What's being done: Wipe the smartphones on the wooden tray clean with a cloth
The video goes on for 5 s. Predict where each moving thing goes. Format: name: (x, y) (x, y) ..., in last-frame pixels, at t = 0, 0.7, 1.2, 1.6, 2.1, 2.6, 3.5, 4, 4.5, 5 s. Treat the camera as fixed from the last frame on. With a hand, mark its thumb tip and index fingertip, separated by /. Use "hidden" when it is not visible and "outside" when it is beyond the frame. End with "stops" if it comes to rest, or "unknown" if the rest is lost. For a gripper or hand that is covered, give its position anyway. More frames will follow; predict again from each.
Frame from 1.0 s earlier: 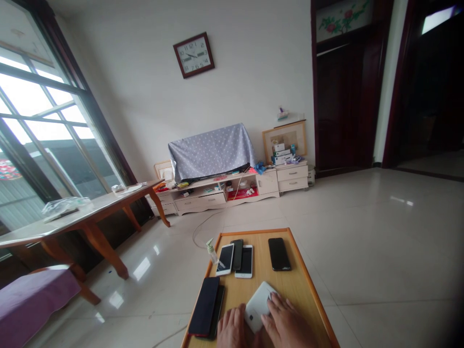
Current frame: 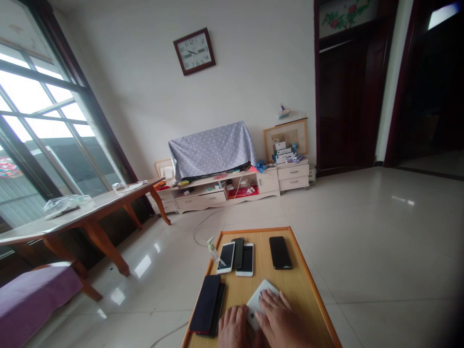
white smartphone: (261, 303) (260, 303) (260, 304) (260, 305) (260, 305) (260, 305) (260, 305) (262, 301) (257, 306) (249, 315)
small white wiping cloth: hidden (264, 285) (262, 284) (263, 282) (262, 283) (261, 284) (257, 287) (248, 298) (246, 305) (242, 311)
left hand: (253, 333)/(248, 311) (254, 334)/(249, 313) (254, 335)/(249, 313) (255, 334)/(249, 312) (255, 335)/(250, 312) (254, 337)/(249, 313) (255, 335)/(250, 313) (253, 332)/(250, 317) (251, 337)/(246, 325) (246, 344)/(242, 332)
right hand: (257, 316)/(255, 300) (257, 309)/(254, 294) (255, 304)/(253, 291) (257, 299)/(254, 287) (256, 301)/(252, 289) (258, 304)/(252, 290) (257, 310)/(249, 293) (251, 317)/(245, 301) (248, 326)/(243, 310) (247, 331)/(242, 317)

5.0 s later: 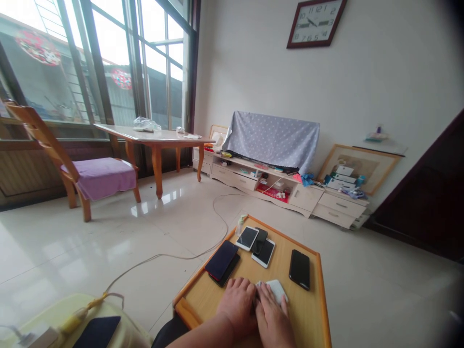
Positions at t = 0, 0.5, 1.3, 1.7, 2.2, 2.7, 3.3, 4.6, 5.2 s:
white smartphone: (270, 293) (268, 294) (266, 295) (262, 297) (262, 297) stops
left hand: (261, 311)/(257, 299) (259, 315)/(254, 281) (258, 315)/(254, 283) (258, 315)/(254, 283) (257, 314)/(254, 283) (258, 313)/(254, 288) (258, 311)/(254, 292) (258, 313)/(253, 296) (259, 316)/(254, 296)
right hand: (260, 302)/(255, 288) (254, 299)/(249, 285) (255, 293)/(253, 282) (260, 294)/(259, 281) (263, 300)/(263, 287) (264, 303)/(265, 290) (259, 309)/(257, 296) (260, 315)/(258, 304) (271, 307)/(269, 297)

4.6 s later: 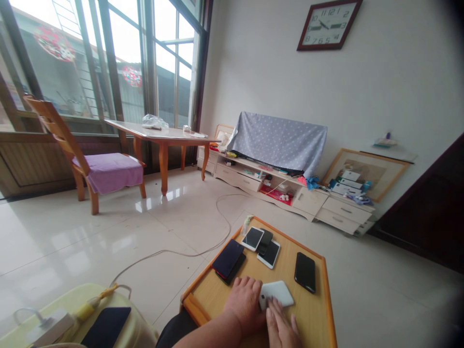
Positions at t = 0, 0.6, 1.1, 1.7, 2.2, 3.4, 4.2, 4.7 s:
right hand: (268, 313)/(264, 302) (279, 306)/(276, 297) (280, 304)/(279, 296) (277, 304)/(277, 298) (276, 305)/(273, 297) (263, 306)/(258, 295) (274, 294)/(269, 285) (271, 291)/(267, 282)

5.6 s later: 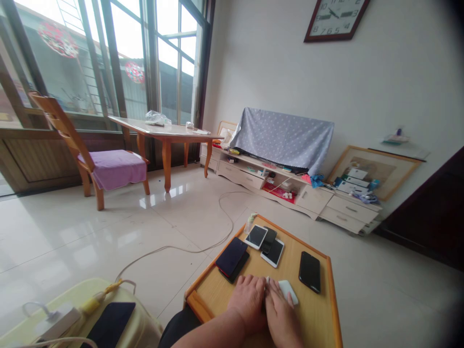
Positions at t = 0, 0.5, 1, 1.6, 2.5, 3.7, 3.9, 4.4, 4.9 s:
small white wiping cloth: (268, 280) (269, 283) hidden hidden hidden hidden (279, 281) (275, 278) (277, 274)
right hand: (269, 294)/(264, 281) (269, 297)/(264, 284) (270, 305)/(264, 292) (275, 311)/(269, 297) (267, 313)/(262, 299) (274, 298)/(268, 287) (275, 293)/(270, 283) (273, 288)/(268, 280) (276, 287)/(272, 278)

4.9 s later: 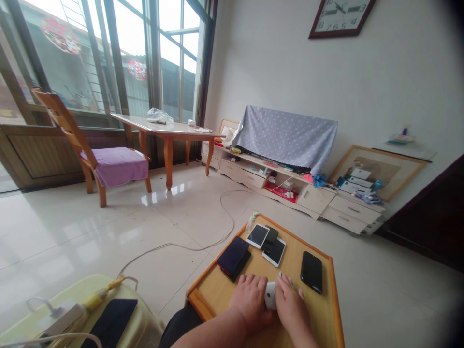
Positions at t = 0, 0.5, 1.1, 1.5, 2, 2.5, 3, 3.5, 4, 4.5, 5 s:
small white wiping cloth: (280, 275) (284, 284) hidden hidden hidden hidden hidden hidden hidden (289, 293) (288, 282)
right hand: (278, 287)/(274, 279) (281, 296)/(279, 285) (280, 300)/(277, 290) (285, 307)/(279, 298) (279, 313)/(275, 302) (279, 313)/(274, 302) (274, 307)/(269, 295) (270, 306)/(264, 293) (270, 287)/(263, 278) (283, 309)/(282, 295) (285, 297)/(281, 283)

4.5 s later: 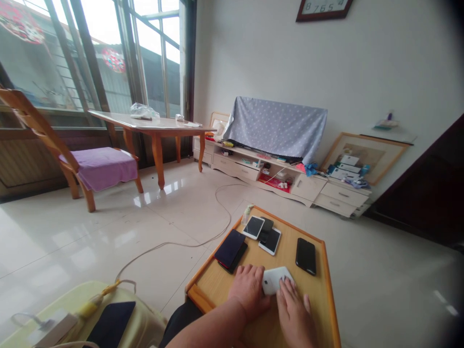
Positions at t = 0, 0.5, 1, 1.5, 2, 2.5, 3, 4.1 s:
white smartphone: (276, 280) (279, 280) (284, 278) (287, 276) (294, 280) (303, 275) (297, 274) (292, 280)
small white wiping cloth: (284, 279) (283, 269) (273, 274) (301, 276) (312, 277) (319, 280) (314, 273) (308, 273)
left hand: (271, 297)/(266, 275) (272, 293)/(269, 271) (272, 290)/(271, 270) (278, 291)/(278, 274) (287, 293)/(282, 277) (291, 279)/(286, 282) (289, 265)/(283, 276) (288, 297)/(279, 271)
right hand: (279, 295)/(278, 281) (281, 283)/(277, 271) (276, 284)/(270, 272) (306, 284)/(297, 277) (315, 283)/(307, 272) (323, 271)/(315, 275) (319, 270)/(311, 269) (312, 275)/(306, 274)

